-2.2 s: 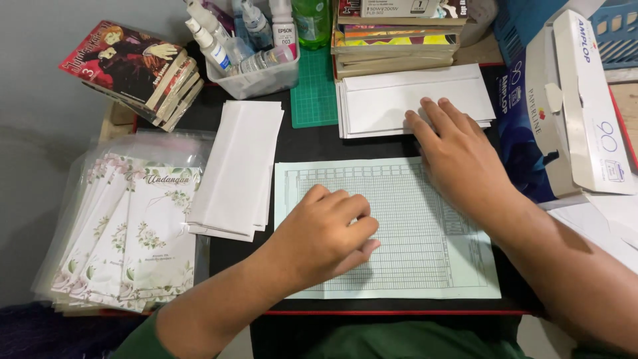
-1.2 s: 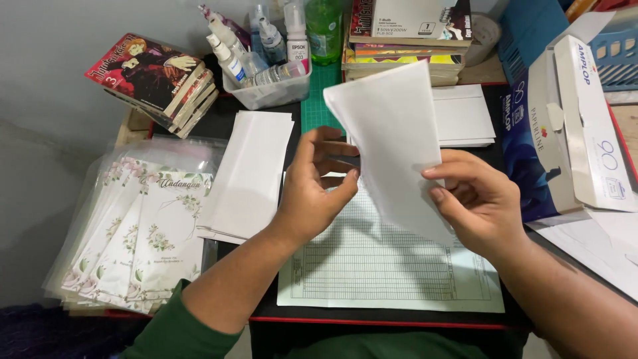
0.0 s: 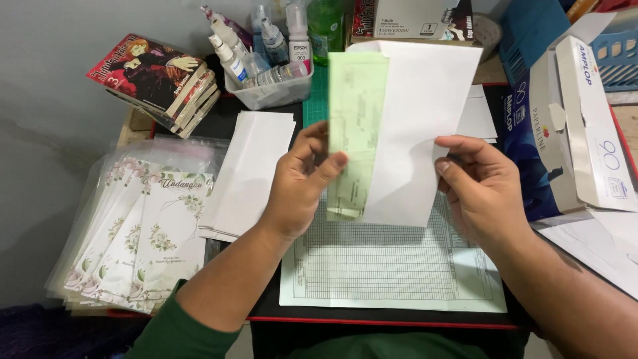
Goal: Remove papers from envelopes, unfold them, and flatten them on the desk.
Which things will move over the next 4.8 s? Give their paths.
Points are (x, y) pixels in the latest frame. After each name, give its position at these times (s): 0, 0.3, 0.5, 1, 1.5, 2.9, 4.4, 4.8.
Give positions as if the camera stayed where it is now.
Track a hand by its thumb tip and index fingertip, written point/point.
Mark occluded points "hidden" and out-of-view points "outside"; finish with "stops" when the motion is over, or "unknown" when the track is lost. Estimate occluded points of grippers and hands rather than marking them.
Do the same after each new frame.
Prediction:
white envelope: (417, 132) (429, 128) (381, 143) (380, 154) (250, 167) (254, 176) stops
green form with four panels: (357, 137) (363, 138) (395, 158) (412, 168) (443, 145) (402, 168) (419, 170) (394, 233)
left hand: (341, 156)/(339, 155) (333, 155)/(332, 153) (378, 187)/(362, 180) (362, 176)/(351, 148) (241, 155)/(229, 129) (366, 212)/(380, 213) (320, 160)/(321, 155) (278, 223)/(248, 153)
right hand: (438, 165)/(439, 142) (450, 161)/(434, 141) (419, 192)/(414, 161) (431, 168)/(421, 165) (466, 150)/(447, 124) (389, 219)/(377, 215) (509, 150)/(501, 143) (497, 222)/(529, 191)

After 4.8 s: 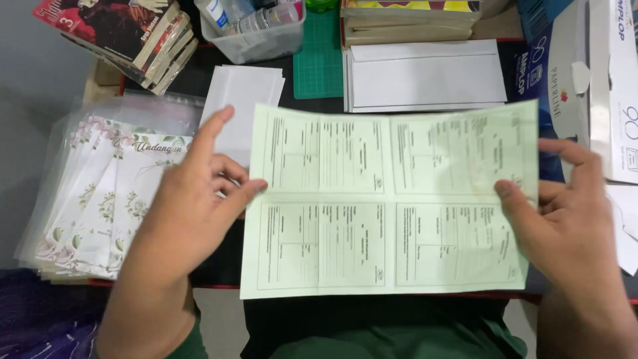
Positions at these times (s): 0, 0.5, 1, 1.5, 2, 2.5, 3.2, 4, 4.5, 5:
green form with four panels: (391, 199) (381, 201) (379, 205) stops
left hand: (265, 187)/(230, 108) (300, 190)/(276, 157) (340, 255)/(346, 192) (346, 255)/(352, 192) (350, 257)/(349, 190) (349, 258)/(335, 177) (389, 279)/(395, 257) (380, 244)/(371, 172) (346, 242)/(303, 155) (371, 176)/(362, 136)
right hand: (500, 188)/(538, 156) (466, 203)/(483, 167) (469, 208)/(465, 185) (435, 231)/(434, 181) (413, 239)/(410, 186) (421, 244)/(432, 175) (422, 174)/(428, 140) (387, 232)/(404, 168) (415, 237)/(440, 168) (424, 232)/(445, 170)

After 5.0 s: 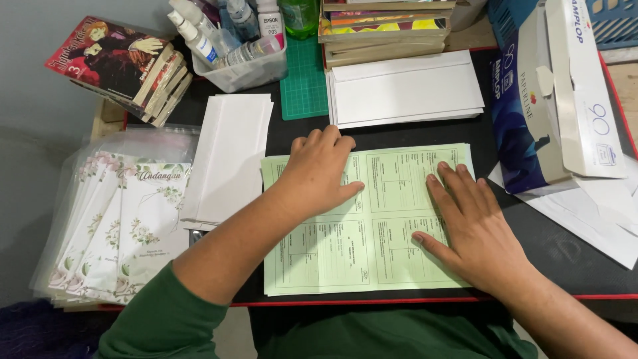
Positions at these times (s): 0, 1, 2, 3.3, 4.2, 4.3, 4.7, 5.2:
white envelope: (407, 88) (407, 88) (407, 88) (369, 130) (411, 97) (406, 99) (365, 105) (338, 130)
green form with lined tables: hidden hidden hidden hidden (298, 90) (303, 101) (390, 118) (394, 129)
left hand: (362, 187)/(350, 150) (318, 216)/(277, 158) (354, 171)/(348, 134) (318, 151)/(300, 116) (275, 114)/(284, 113) (279, 120)/(284, 115) (321, 156)/(322, 159) (324, 151)/(308, 116)
right hand: (417, 238)/(431, 177) (452, 201)/(462, 146) (422, 137)/(409, 93) (420, 149)/(416, 133) (440, 117)/(431, 107) (435, 122)/(421, 109) (410, 149)/(405, 138) (413, 135)/(401, 128)

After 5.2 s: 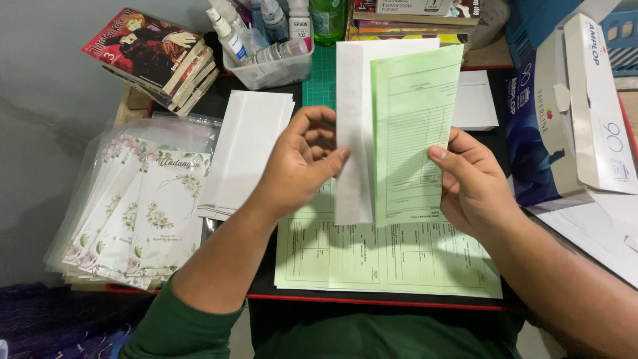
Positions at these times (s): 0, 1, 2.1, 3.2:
white envelope: (371, 130) (248, 150) stops
green form with lined tables: (414, 138) (424, 121) (363, 153) (378, 118)
left hand: (346, 154)/(332, 119) (312, 145)/(310, 127) (355, 186)/(366, 162) (288, 119)/(276, 147)
right hand: (432, 145)/(421, 137) (427, 146)/(423, 142) (404, 181)/(396, 140) (485, 115)/(474, 129)

